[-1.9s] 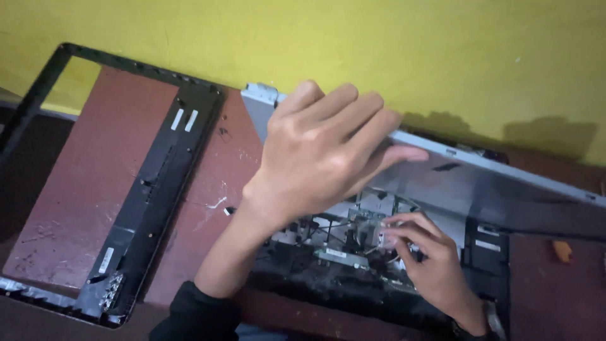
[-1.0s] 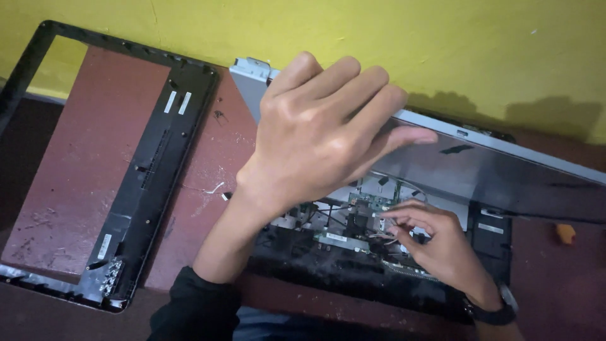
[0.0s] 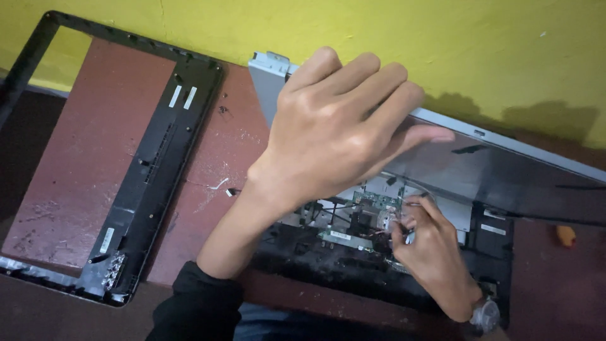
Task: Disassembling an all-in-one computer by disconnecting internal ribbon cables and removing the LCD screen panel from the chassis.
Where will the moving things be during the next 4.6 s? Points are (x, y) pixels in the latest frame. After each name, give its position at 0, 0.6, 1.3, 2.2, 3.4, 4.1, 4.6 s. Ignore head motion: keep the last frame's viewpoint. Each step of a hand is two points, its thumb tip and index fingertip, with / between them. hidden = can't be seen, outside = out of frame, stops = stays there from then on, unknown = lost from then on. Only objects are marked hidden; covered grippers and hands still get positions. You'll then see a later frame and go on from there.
multicolored cable with white connector: (386, 233) (390, 236) (382, 234) (384, 231) (387, 227) (400, 234) (388, 231)
right hand: (394, 225)/(401, 213) (393, 223)/(412, 220) (384, 225)/(388, 222) (387, 227)/(381, 211) (400, 212)/(393, 200) (400, 212)/(395, 206) (389, 224)/(383, 220)

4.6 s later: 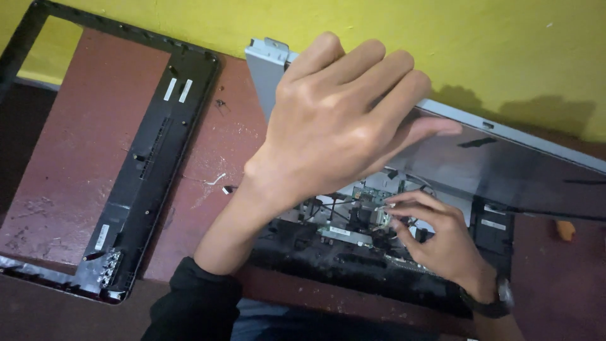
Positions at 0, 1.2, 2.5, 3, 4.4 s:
LCD panel with silver frame: (436, 159) (442, 154) (436, 157) (437, 155) (491, 161)
multicolored cable with white connector: (390, 227) (417, 226) (396, 229) (394, 233) (574, 266)
left hand: (466, 127)/(398, 104) (471, 125)/(403, 98) (467, 120)/(397, 101) (464, 120)/(400, 97) (438, 104)/(400, 93)
right hand: (391, 221)/(386, 216) (470, 224)/(467, 224) (407, 223)/(402, 217) (409, 243)/(406, 227) outside

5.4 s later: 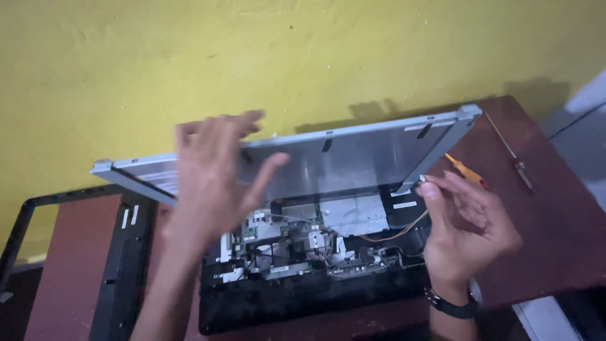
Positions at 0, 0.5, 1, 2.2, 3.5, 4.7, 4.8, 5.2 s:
LCD panel with silver frame: (298, 169) (301, 175) (305, 187) (310, 188) (301, 193) (245, 230) (214, 231) (215, 183)
multicolored cable with white connector: (398, 233) (439, 205) (446, 214) (451, 209) (454, 206) (352, 289) stops
left hand: (287, 160)/(263, 114) (386, 153)/(365, 156) (398, 177)/(368, 181) (398, 180)/(363, 180) (385, 186)/(369, 176) (63, 328)/(104, 241) (34, 333)/(62, 232) (111, 313)/(112, 248)
right hand: (430, 183)/(448, 179) (491, 158)/(526, 172) (492, 167)/(529, 192) (478, 171)/(523, 184) (488, 164)/(500, 161) (432, 233)/(414, 163) (403, 211)/(374, 166) (373, 125)/(368, 129)

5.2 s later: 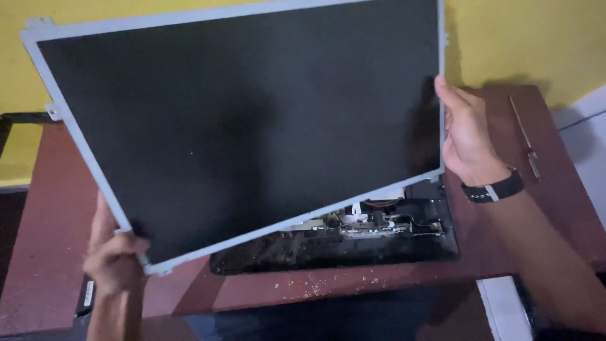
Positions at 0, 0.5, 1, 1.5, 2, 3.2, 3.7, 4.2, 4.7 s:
LCD panel with silver frame: (260, 118) (318, 145) (328, 151) (327, 158) (328, 161) (328, 164) (334, 163) (343, 171) (344, 169)
left hand: (137, 244)/(133, 175) (210, 217)/(199, 210) (221, 193)/(213, 164) (234, 178)/(213, 149) (235, 181)/(216, 154) (226, 168)/(212, 151) (224, 142)/(229, 144) (175, 134)/(178, 129) (145, 170)/(156, 158)
right hand: (437, 83)/(429, 87) (472, 139)/(482, 167) (450, 143)/(451, 159) (433, 155)/(441, 141) (429, 159)/(437, 144) (429, 159)/(441, 145) (437, 144)/(438, 135) stops

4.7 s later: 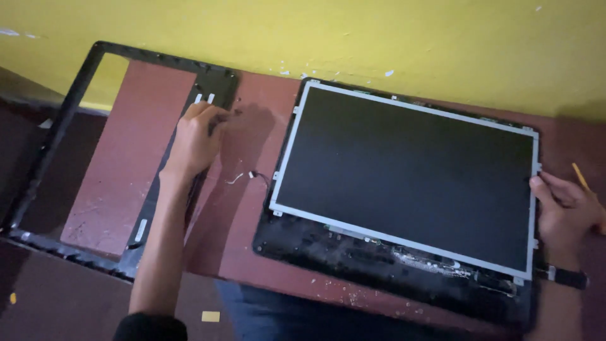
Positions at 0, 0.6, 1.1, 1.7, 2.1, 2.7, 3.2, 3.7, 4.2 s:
LCD panel with silver frame: (409, 173) (411, 166) (409, 164) (412, 171) (427, 151) (419, 145) (416, 145) (425, 150) (424, 153)
short black cable with connector: (258, 175) (261, 172) (258, 176) (252, 183) (252, 183) (256, 177) (284, 206) (320, 260) (338, 195)
left hand: (217, 124)/(230, 115) (255, 186)/(269, 174) (296, 214)/(296, 178) (294, 207)/(296, 197) (264, 170)/(259, 138) (257, 181)/(259, 179) (283, 211)/(283, 200) (320, 265)/(322, 251) (337, 196)/(340, 196)
right hand: (534, 177)/(542, 170) (537, 177)/(545, 168) (446, 267)/(437, 225) (431, 241)/(420, 211) (471, 216)/(458, 185) (474, 205)/(458, 180) (469, 211)/(455, 181) (466, 213)/(452, 186) (465, 216)/(452, 188)

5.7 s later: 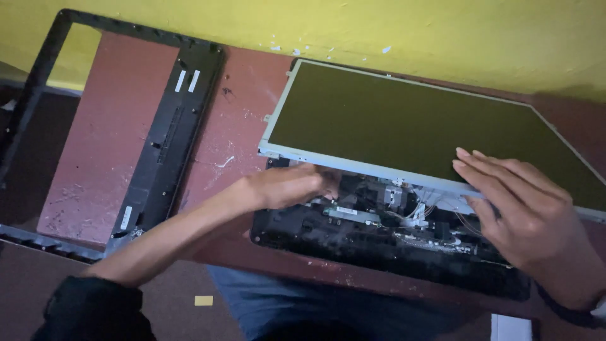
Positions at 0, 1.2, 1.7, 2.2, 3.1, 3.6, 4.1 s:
left hand: (329, 192)/(332, 203) (324, 201)/(328, 209) (325, 204)/(336, 198) (327, 210)/(345, 209) (322, 206)/(340, 209) (351, 197)/(343, 195) (338, 198)/(330, 205)

